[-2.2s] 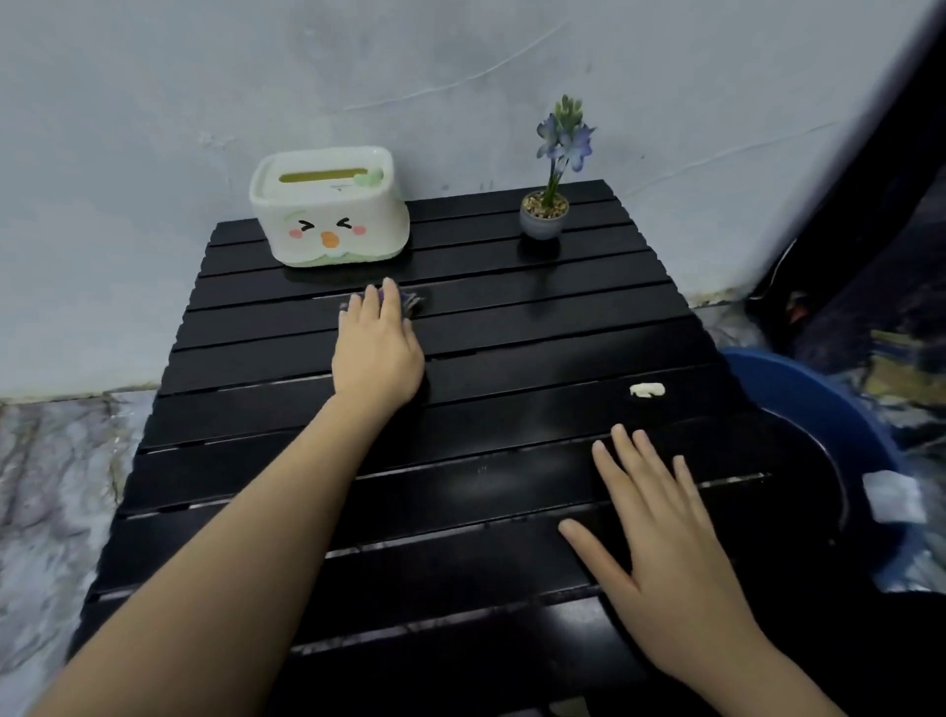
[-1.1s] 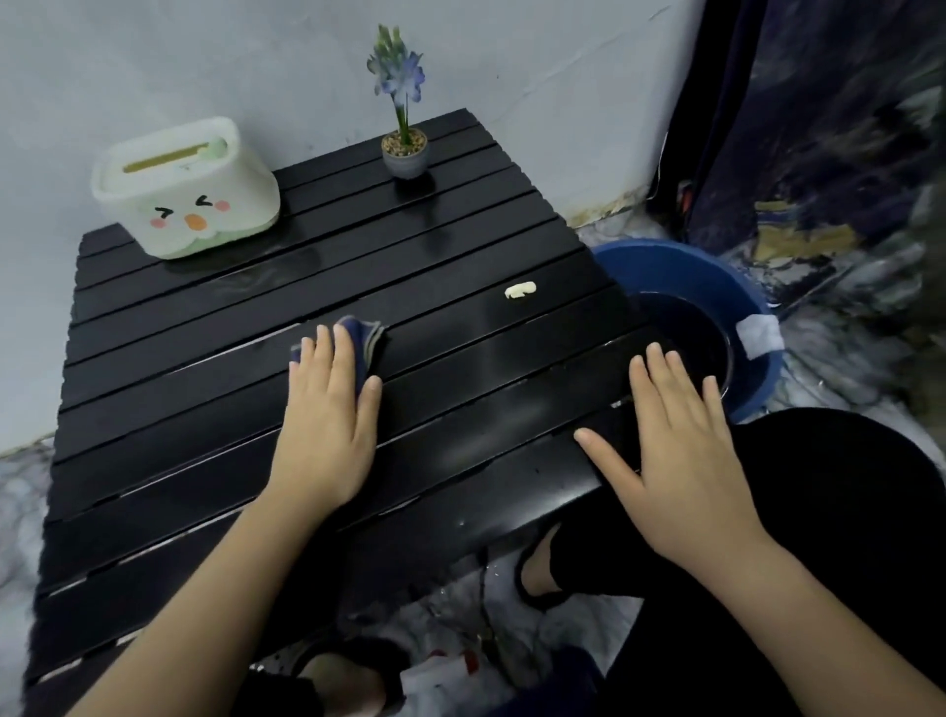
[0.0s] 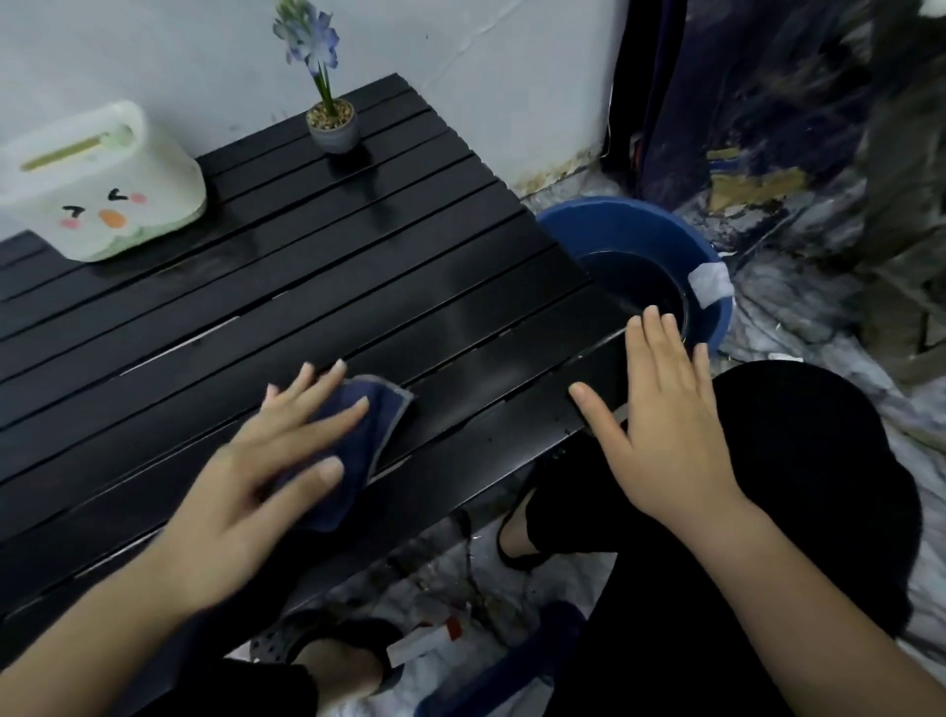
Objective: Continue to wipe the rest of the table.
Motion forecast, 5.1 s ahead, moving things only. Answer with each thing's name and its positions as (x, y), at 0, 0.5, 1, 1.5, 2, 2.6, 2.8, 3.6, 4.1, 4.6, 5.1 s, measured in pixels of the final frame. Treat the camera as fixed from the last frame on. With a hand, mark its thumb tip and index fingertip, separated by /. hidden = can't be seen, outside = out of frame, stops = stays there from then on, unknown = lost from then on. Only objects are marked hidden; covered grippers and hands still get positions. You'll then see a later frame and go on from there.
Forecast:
blue cleaning cloth: (352, 436) (521, 342) (591, 271) (407, 466) (579, 365) (511, 210) (476, 252) (42, 491) (190, 536) (190, 535) (100, 555)
left hand: (357, 450)/(367, 384) (492, 396)/(536, 340) (555, 288)/(580, 249) (406, 521)/(432, 453) (574, 398)/(608, 350) (504, 229)/(499, 187) (481, 271)/(471, 231) outside (64, 594)/(17, 592) (80, 582)/(41, 590) outside
right hand: (579, 383)/(638, 319) (586, 382)/(643, 324) (587, 378)/(639, 318) (623, 370)/(663, 318) (636, 372)/(660, 319) (566, 367)/(603, 298) (550, 370)/(581, 312) (368, 417)/(395, 336) (233, 526)/(241, 446) (231, 532)/(240, 451) (229, 534)/(240, 450)

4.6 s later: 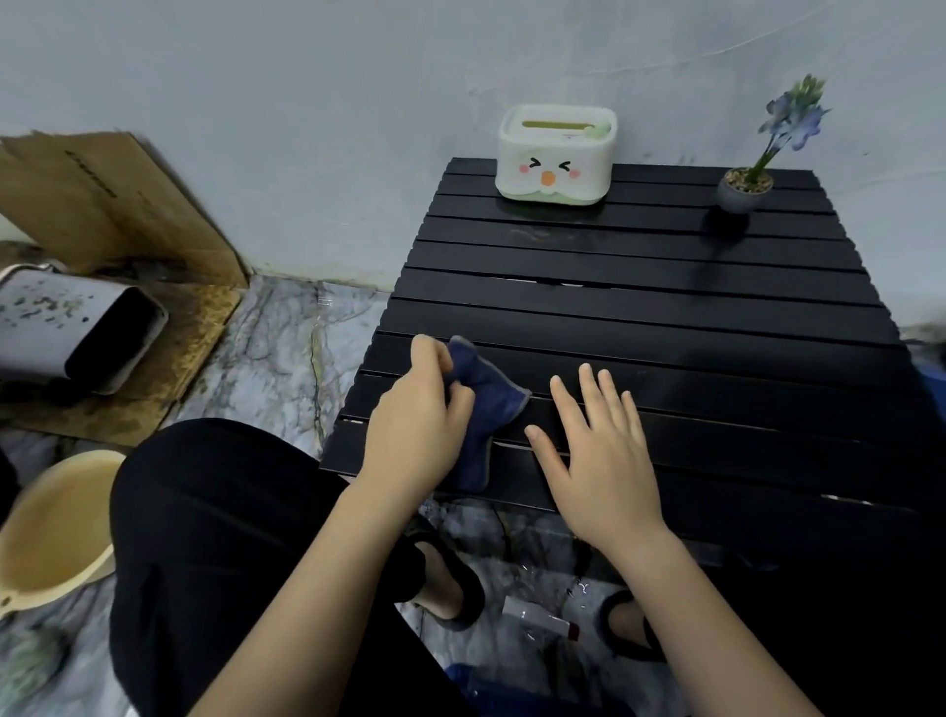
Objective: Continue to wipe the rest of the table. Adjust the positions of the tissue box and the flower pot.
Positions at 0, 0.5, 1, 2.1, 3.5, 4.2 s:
blue cleaning cloth: (480, 407) (471, 375) (447, 442) (450, 393) (425, 471) (425, 471)
left hand: (453, 387)/(443, 375) (447, 273)/(473, 232) (407, 398)/(390, 403) (450, 435)/(437, 432) (531, 192)/(506, 114) (511, 198)/(508, 122)
right hand: (537, 425)/(558, 377) (542, 426)/(560, 377) (538, 424)/(560, 379) (537, 425)/(560, 380) (573, 177)/(601, 121) (595, 200)/(621, 131)

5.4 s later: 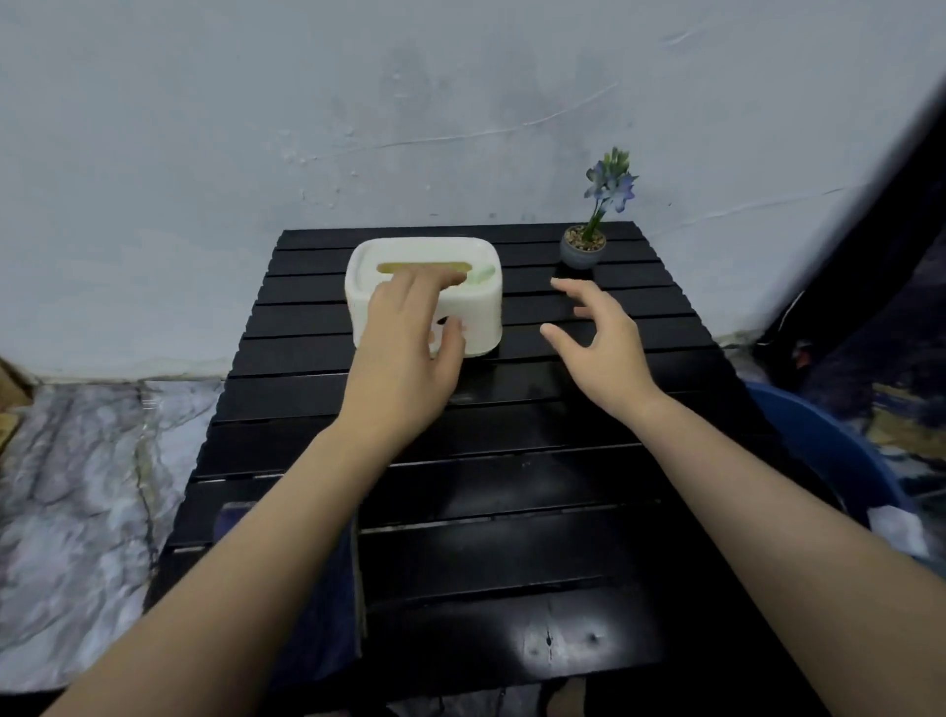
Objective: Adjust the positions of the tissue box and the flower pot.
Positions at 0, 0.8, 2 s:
small gray pot with blue flowers: (582, 245) (578, 247) (536, 318)
left hand: (450, 324)/(461, 277) (593, 373)/(584, 331) (507, 417)/(509, 392)
right hand: (546, 326)/(555, 279) (565, 267)/(561, 230) (536, 342)/(529, 296)

